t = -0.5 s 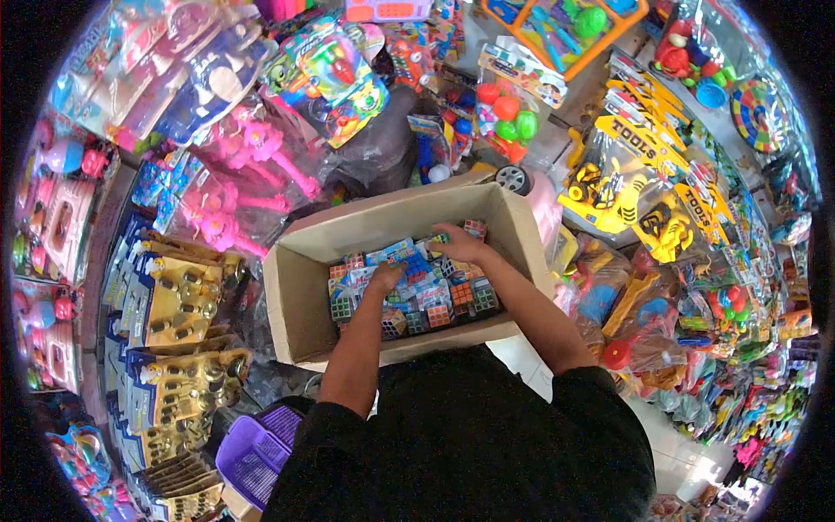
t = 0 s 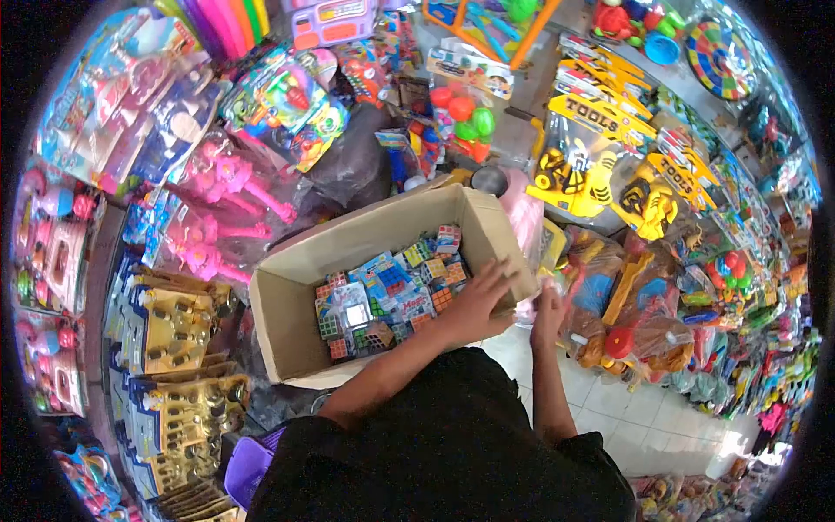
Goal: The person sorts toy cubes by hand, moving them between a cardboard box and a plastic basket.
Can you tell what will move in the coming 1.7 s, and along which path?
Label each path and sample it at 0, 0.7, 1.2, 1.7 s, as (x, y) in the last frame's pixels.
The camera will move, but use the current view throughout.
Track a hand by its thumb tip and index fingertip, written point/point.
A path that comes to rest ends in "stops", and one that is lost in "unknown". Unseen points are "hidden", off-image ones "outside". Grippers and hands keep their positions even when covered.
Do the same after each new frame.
cardboard box of toy cubes: (389, 287) (402, 282) (380, 288) (368, 293)
left hand: (512, 320)/(517, 273) (503, 312)/(512, 272) (456, 342)/(455, 314) (286, 376)/(256, 384)
right hand: (545, 286)/(538, 302) (515, 293)/(515, 277) (507, 299)/(499, 279) (507, 298)/(495, 275)

